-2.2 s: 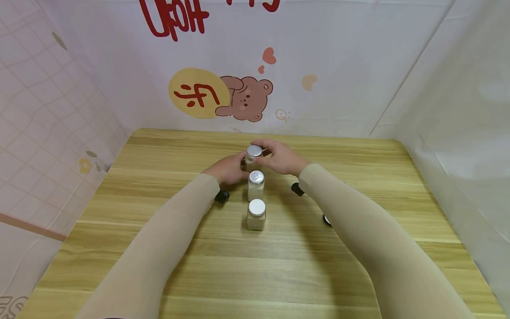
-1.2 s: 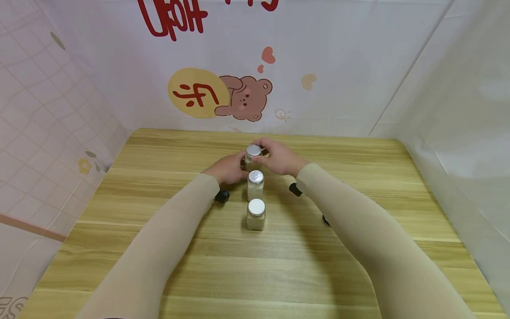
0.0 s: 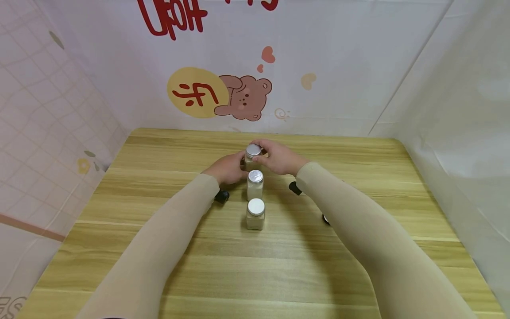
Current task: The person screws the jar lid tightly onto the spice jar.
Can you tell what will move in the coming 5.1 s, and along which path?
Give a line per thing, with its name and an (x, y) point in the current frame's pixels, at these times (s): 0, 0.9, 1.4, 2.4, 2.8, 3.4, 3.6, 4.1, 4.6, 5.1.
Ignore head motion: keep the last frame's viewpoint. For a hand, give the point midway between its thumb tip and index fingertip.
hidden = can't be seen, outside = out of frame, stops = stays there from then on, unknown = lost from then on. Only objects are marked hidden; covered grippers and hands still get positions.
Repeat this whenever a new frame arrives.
left hand: (253, 163) (253, 164) (253, 164) (249, 166) (237, 171) (232, 183) (233, 185) (237, 186) unknown
right hand: (251, 153) (251, 152) (251, 153) (258, 149) (275, 151) (302, 169) (312, 176) (326, 185) (330, 190) (331, 192)

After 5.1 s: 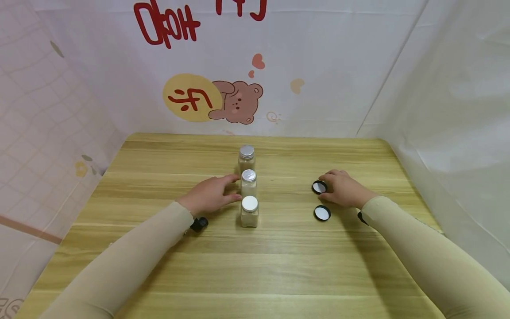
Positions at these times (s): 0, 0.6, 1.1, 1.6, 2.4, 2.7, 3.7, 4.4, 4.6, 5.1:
black jar lid with white liner: (320, 187) (319, 188) (318, 188) (318, 188) (317, 185) (315, 184) (300, 182) (286, 182) (280, 181) (272, 179)
right hand: (321, 190) (322, 189) (321, 190) (320, 190) (319, 187) (317, 186) (302, 186) (287, 187) (281, 185) (273, 184)

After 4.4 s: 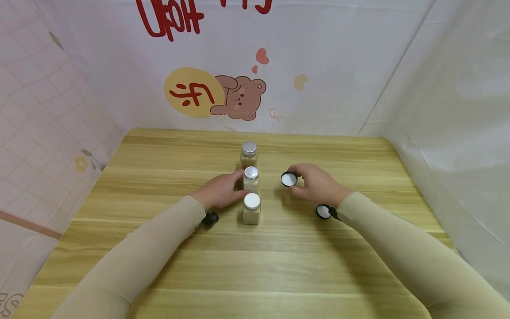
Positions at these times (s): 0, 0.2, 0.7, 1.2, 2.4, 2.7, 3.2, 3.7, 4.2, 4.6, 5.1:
black jar lid with white liner: (289, 179) (283, 178) (276, 176) (273, 176) (268, 176) stops
right hand: (290, 184) (284, 182) (276, 181) (273, 181) (268, 180) (268, 180) (267, 179) stops

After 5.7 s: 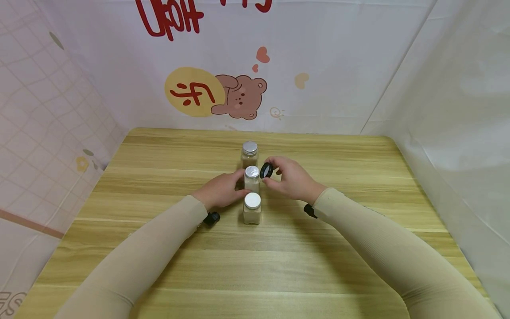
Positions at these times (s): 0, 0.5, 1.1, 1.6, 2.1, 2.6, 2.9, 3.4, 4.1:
black jar lid with white liner: (267, 170) (265, 169) (262, 169) (258, 169) (257, 169) (255, 170) stops
right hand: (264, 176) (262, 174) (259, 173) (257, 173) (255, 172) (252, 174) stops

